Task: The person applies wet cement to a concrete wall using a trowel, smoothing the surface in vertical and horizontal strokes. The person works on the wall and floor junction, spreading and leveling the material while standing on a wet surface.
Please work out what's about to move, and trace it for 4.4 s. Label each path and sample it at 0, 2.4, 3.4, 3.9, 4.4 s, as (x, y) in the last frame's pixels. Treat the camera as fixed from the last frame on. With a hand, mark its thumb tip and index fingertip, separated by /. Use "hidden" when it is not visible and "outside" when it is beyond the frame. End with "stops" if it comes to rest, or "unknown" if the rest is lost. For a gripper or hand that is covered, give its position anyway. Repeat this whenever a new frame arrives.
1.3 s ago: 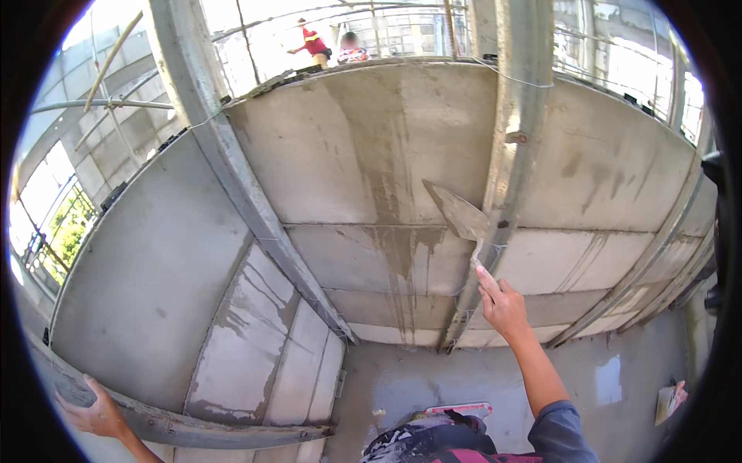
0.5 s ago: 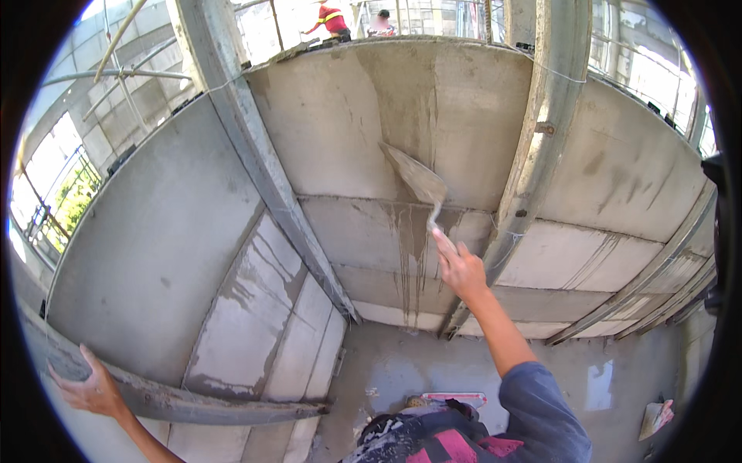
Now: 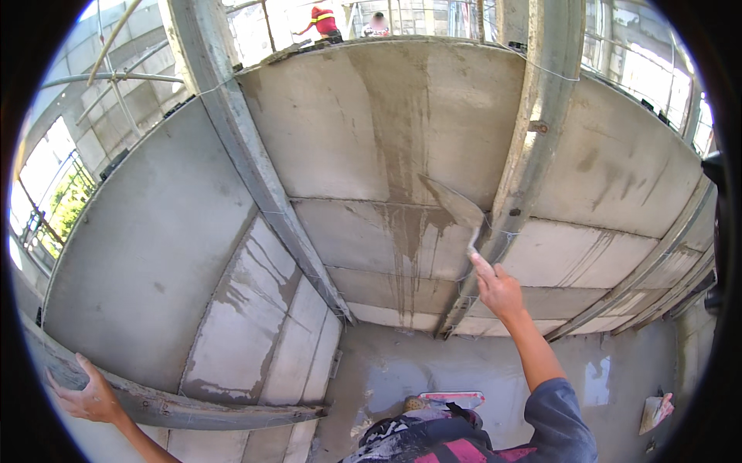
pointed steel trowel with wooden handle: (472, 222) (372, 199) (383, 205) (442, 218) (465, 232)
right hand: (476, 276)/(469, 255) (388, 249)/(385, 222) (405, 257)/(395, 230) (454, 278)/(449, 255) (459, 283)/(459, 260)

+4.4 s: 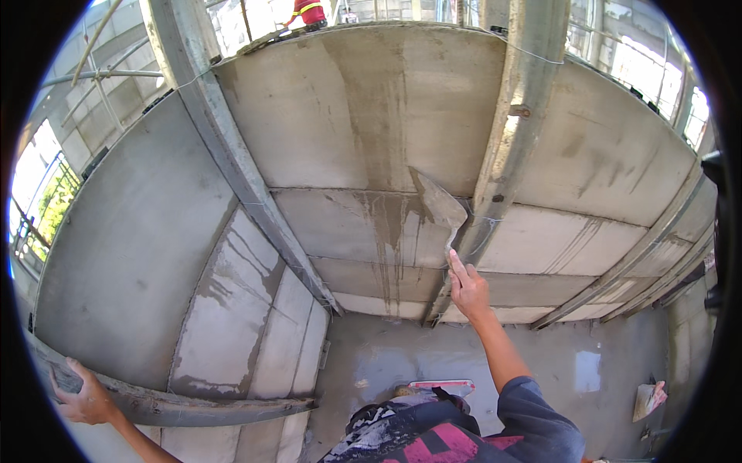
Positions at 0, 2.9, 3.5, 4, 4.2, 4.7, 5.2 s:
pointed steel trowel with wooden handle: (450, 220) (429, 330) (380, 366) (384, 350) (403, 337) (421, 290) (412, 288)
left hand: (63, 359)/(52, 371) (134, 348)/(116, 351) (375, 348)/(382, 352) (391, 346)/(395, 348) (412, 332)/(417, 333) (438, 286)/(441, 287) (427, 275)/(439, 281)
right hand: (444, 272)/(444, 248) (435, 360)/(438, 352) (393, 367)/(392, 357) (420, 341)/(424, 334) (424, 340)/(429, 335) (450, 297)/(440, 283) (445, 296)/(432, 283)

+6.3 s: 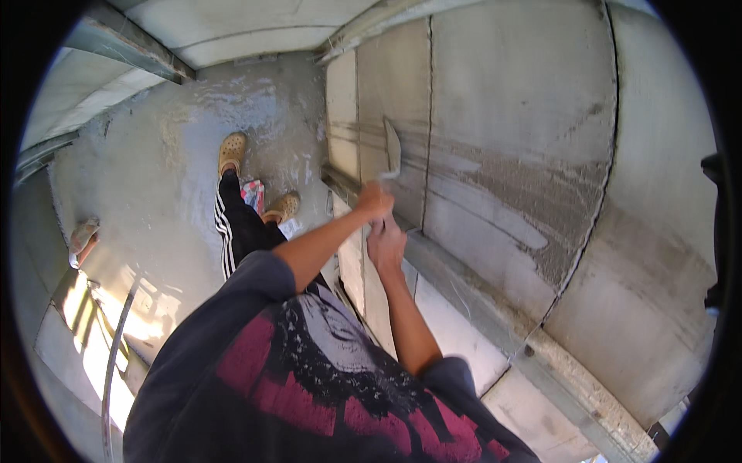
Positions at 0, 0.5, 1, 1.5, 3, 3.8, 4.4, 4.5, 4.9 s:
pointed steel trowel with wooden handle: (391, 169) (388, 163) (397, 154) (361, 151) (415, 225) (361, 153) (362, 169) (362, 170) (287, 197)
left hand: (390, 198)/(377, 196) (387, 201)/(378, 195) (395, 197)/(380, 189) (365, 179)/(358, 179) (404, 253)/(390, 250) (365, 181)/(356, 178) (360, 192)/(351, 193) (353, 188)/(345, 189) (295, 199)/(296, 196)
right hand: (381, 222)/(384, 213) (377, 221)/(379, 213) (380, 218)/(383, 211) (352, 193)/(357, 189) (388, 283)/(395, 271) (350, 197)/(356, 192) (345, 220)/(350, 215) (339, 212)/(347, 205) (301, 236)/(305, 228)

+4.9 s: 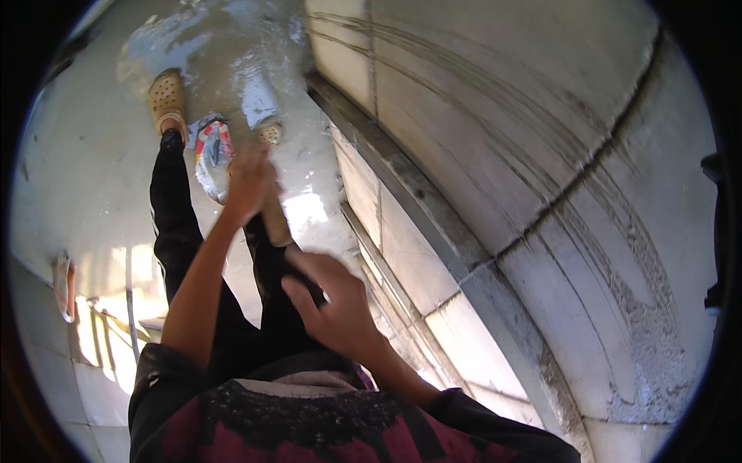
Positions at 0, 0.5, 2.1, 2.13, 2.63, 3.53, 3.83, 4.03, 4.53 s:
pointed steel trowel with wooden handle: (257, 162) (219, 181) (283, 141) (293, 139) (363, 88) (351, 89) (320, 46) (313, 41) (303, 21)
left hand: (271, 163)/(272, 155) (221, 181)/(223, 183) (280, 171)/(277, 171) (289, 170)/(287, 169) (300, 149)/(289, 135) (210, 118)/(201, 104) (208, 119)/(203, 105) (216, 123)/(206, 104) (221, 123)/(210, 105)
right hand: (294, 283)/(297, 254) (497, 340)/(461, 358) (313, 238)/(338, 205) (300, 230)/(321, 190) (332, 148)/(350, 117) (324, 142)/(335, 111) (294, 88)/(307, 62) (295, 97)/(305, 66) (284, 61)/(291, 37)

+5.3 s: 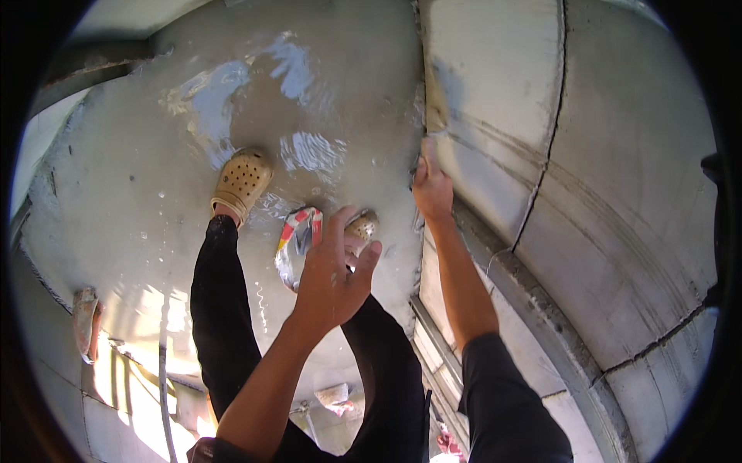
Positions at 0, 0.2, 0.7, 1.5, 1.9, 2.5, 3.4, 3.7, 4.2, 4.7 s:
pointed steel trowel with wooden handle: (435, 122) (431, 119) (425, 124) (519, 240) (530, 247) (495, 146) (513, 130) (490, 153) (471, 116) (454, 125)
left hand: (376, 246)/(349, 215) (377, 252)/(350, 219) (379, 253)/(352, 220) (371, 240)/(348, 209) (363, 247)/(342, 218) (391, 254)/(365, 222) (371, 253)/(348, 227) (371, 249)/(347, 217) (372, 253)/(347, 217) (377, 255)/(352, 220)
right hand: (414, 162)/(423, 137) (415, 160)/(422, 138) (410, 161)/(417, 139) (489, 286)/(503, 261) (494, 298)/(512, 271) (473, 207)/(484, 182) (484, 186)/(497, 162) (466, 200)/(478, 173) (454, 168)/(466, 143) (438, 166)/(447, 144)

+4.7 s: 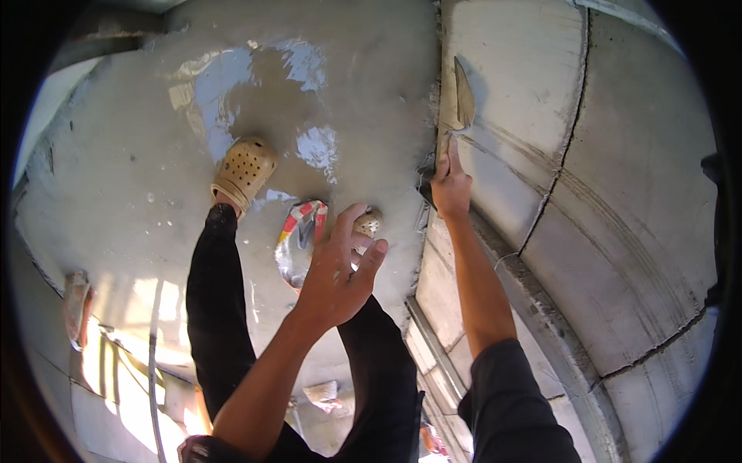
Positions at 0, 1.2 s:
pointed steel trowel with wooden handle: (460, 118) (451, 153)
right hand: (444, 158)/(453, 137) (433, 195)/(443, 180)

